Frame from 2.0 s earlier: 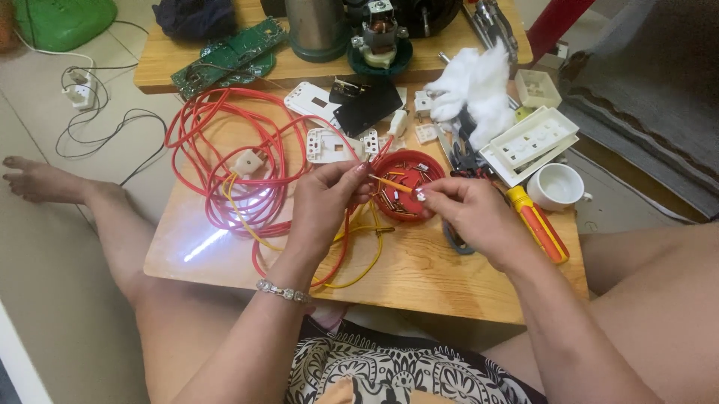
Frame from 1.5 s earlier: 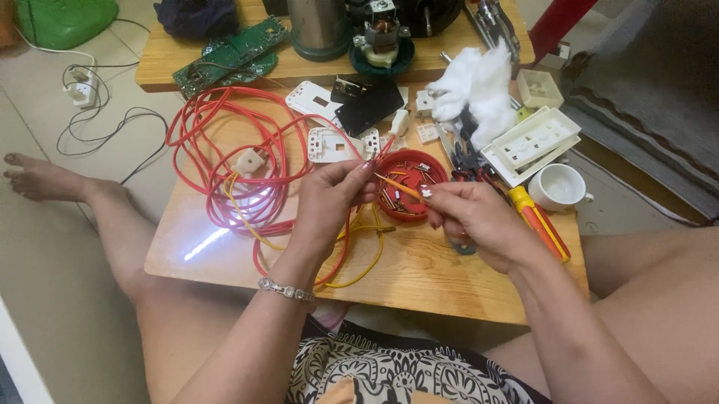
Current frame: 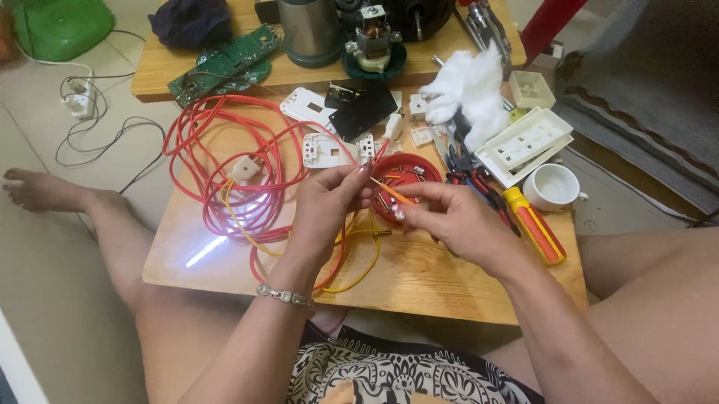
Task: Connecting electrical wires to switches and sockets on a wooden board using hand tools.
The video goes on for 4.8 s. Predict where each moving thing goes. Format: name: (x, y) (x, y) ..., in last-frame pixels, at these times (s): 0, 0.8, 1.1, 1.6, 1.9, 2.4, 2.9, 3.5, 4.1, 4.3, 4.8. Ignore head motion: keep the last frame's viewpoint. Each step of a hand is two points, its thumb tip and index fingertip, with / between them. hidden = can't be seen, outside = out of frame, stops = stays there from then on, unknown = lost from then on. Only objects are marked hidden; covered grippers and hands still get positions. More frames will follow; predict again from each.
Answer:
small orange screwdriver: (401, 199) (405, 196) (409, 198) (413, 201) (416, 205) (396, 179) (389, 182) (420, 176) (441, 178) (442, 172) (436, 158)
left hand: (363, 171)/(369, 172) (370, 168)/(374, 169) (371, 169)/(376, 168) (372, 173)/(379, 173) (376, 171)/(381, 171) (363, 152)/(372, 159) (347, 156)/(356, 156) (339, 131)/(343, 128) (401, 208)/(398, 182) (386, 187)/(389, 178) (402, 203)/(403, 198)
right hand: (400, 217)/(394, 195) (414, 199)/(399, 191) (416, 198)/(401, 199) (421, 203)/(409, 210) (420, 198)/(421, 208) (375, 189)/(377, 183) (371, 189)/(376, 195) (402, 188)/(403, 188) (424, 181)/(426, 184) (422, 169)/(423, 187) (408, 164)/(413, 164)

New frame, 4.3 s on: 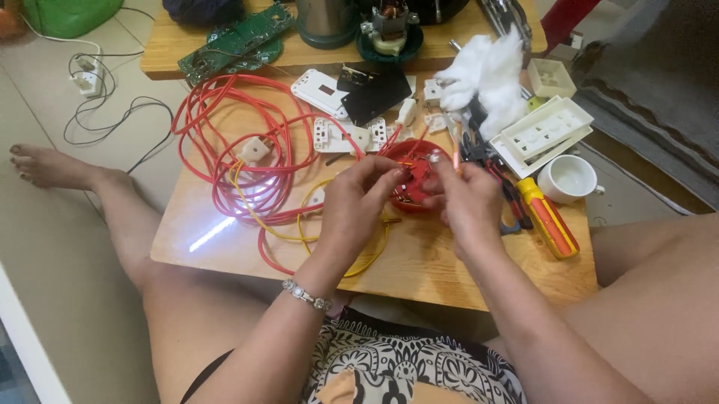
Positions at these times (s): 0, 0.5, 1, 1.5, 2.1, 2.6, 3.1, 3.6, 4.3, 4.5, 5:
small orange screwdriver: (456, 162) (453, 147) (427, 165) (411, 175) (415, 169) (420, 166) (410, 171) (413, 177) (418, 176) (420, 177) (468, 181)
left hand: (400, 176)/(403, 166) (415, 192)/(416, 187) (384, 154)/(390, 156) (381, 162)/(383, 169) (384, 157)/(387, 165) (379, 151)/(385, 164) (387, 165)/(383, 167) (389, 168)/(391, 168) (390, 168)/(391, 172) (393, 167)/(399, 173) (394, 175)/(397, 172)
right hand: (436, 159)/(436, 177) (424, 153)/(428, 153) (405, 180)/(408, 172) (393, 190)/(393, 185) (399, 184)/(396, 179) (399, 179)/(399, 174) (390, 190)/(389, 181) (390, 196)/(394, 189) (396, 197)/(399, 191) (400, 194)/(401, 190) (445, 196)/(445, 195)

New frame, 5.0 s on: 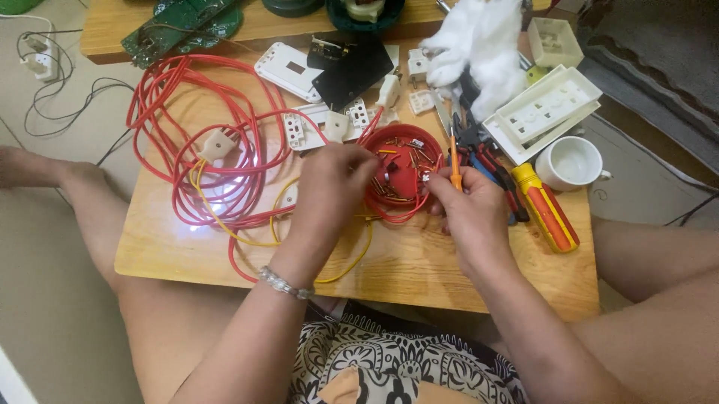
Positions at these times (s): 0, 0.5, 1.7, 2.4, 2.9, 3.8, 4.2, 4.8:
small orange screwdriver: (455, 166) (465, 161) (470, 160) (481, 161) (480, 160) (474, 160) (457, 147) (467, 141)
left hand: (374, 164)/(378, 160) (386, 177)/(389, 175) (365, 163)/(367, 157) (386, 181)/(399, 183) (381, 177)/(397, 178) (333, 149)/(333, 140) (347, 174)/(350, 168) (370, 219)/(369, 213)
right hand: (431, 184)/(431, 182) (439, 174)/(439, 175) (449, 171)/(445, 174) (458, 174)/(456, 178) (458, 173)/(456, 175) (453, 169)/(449, 174) (441, 166)/(440, 166) (449, 159)/(453, 158)

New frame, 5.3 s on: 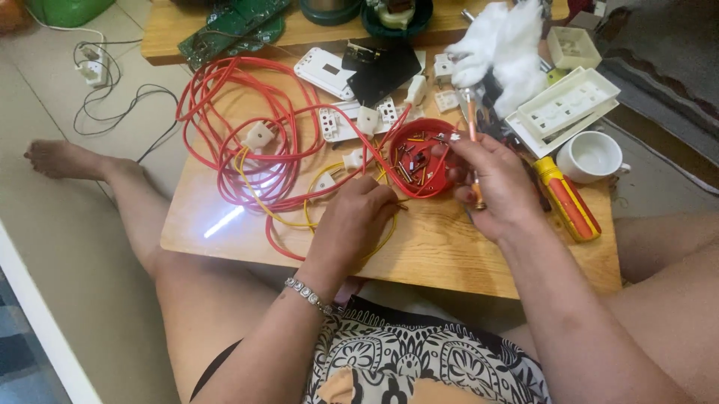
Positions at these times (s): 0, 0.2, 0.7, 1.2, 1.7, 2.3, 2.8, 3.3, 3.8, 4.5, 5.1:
small orange screwdriver: (473, 146) (473, 142) (491, 134) (469, 142) (417, 150) (412, 153) (396, 155) (404, 152) (400, 154) stops
small brass plug pin: hidden hidden hidden hidden (379, 151) (367, 150) (356, 150) hidden hidden hidden hidden
left hand: (397, 206)/(393, 204) (397, 212)/(391, 207) (395, 217)/(394, 209) (369, 182)/(373, 174) (377, 158)/(376, 158) (342, 149)/(346, 143) (345, 145)/(359, 142) (356, 161)/(368, 146) (362, 154)/(365, 150) (365, 141)/(371, 143) (345, 146)/(339, 134)
right hand: (450, 135)/(454, 139) (449, 133)/(455, 134) (467, 129)/(473, 127) (448, 134)/(452, 131) (396, 157)/(397, 155) (386, 165)/(393, 162) (377, 173)/(382, 174) (388, 168)/(386, 171) (382, 171)/(381, 177) (383, 167)/(382, 174) (380, 172)/(382, 176)

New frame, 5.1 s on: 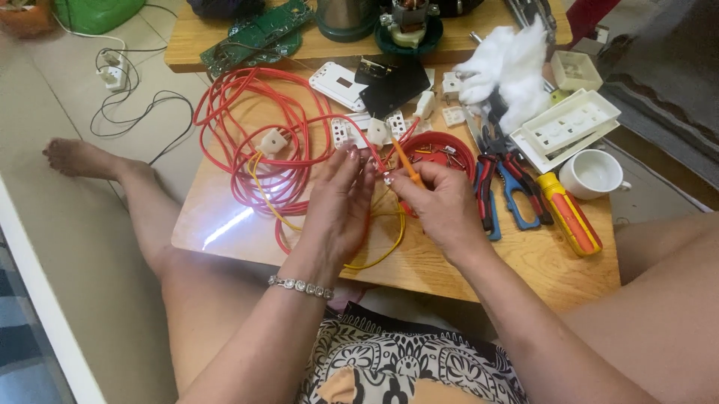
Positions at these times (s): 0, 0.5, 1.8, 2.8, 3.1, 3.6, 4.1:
small orange screwdriver: (407, 165) (403, 166) (409, 167) (417, 162) (417, 161) (421, 160) (428, 152)
small brass plug pin: hidden (369, 157) (375, 155) (381, 152) (388, 152) (388, 143) (388, 133)
left hand: (355, 154)/(349, 142) (357, 152)/(364, 147) (366, 149)/(368, 148) (372, 136)/(379, 141) (378, 146)/(384, 149) (386, 145)/(394, 147) (384, 139)/(396, 142)
right hand: (388, 179)/(390, 183) (384, 181)/(388, 187) (390, 181)/(395, 182) (397, 173)/(396, 172) (398, 171)/(398, 171) (403, 170)/(402, 172) (403, 164)/(403, 165)

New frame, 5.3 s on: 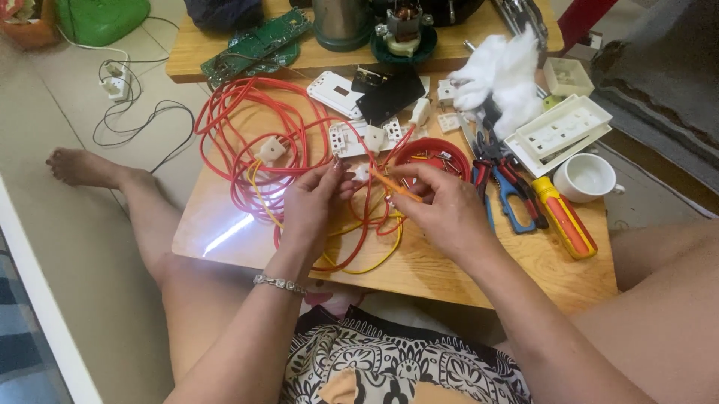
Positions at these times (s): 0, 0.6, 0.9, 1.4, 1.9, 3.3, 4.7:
small brass plug pin: (337, 162) (343, 164) (345, 164) (349, 166) (357, 170) (354, 169) (369, 168)
left hand: (336, 166)/(342, 167) (341, 168)/(348, 167) (341, 170)/(350, 170) (343, 170)/(352, 171) (350, 172)/(355, 171) (348, 173)/(353, 172) (361, 171)/(365, 167)
right hand: (389, 204)/(392, 172) (398, 207)/(392, 187) (399, 207)/(391, 188) (399, 206)/(393, 189) (397, 205)/(397, 199) (401, 207)/(403, 194) (415, 203)/(408, 193)

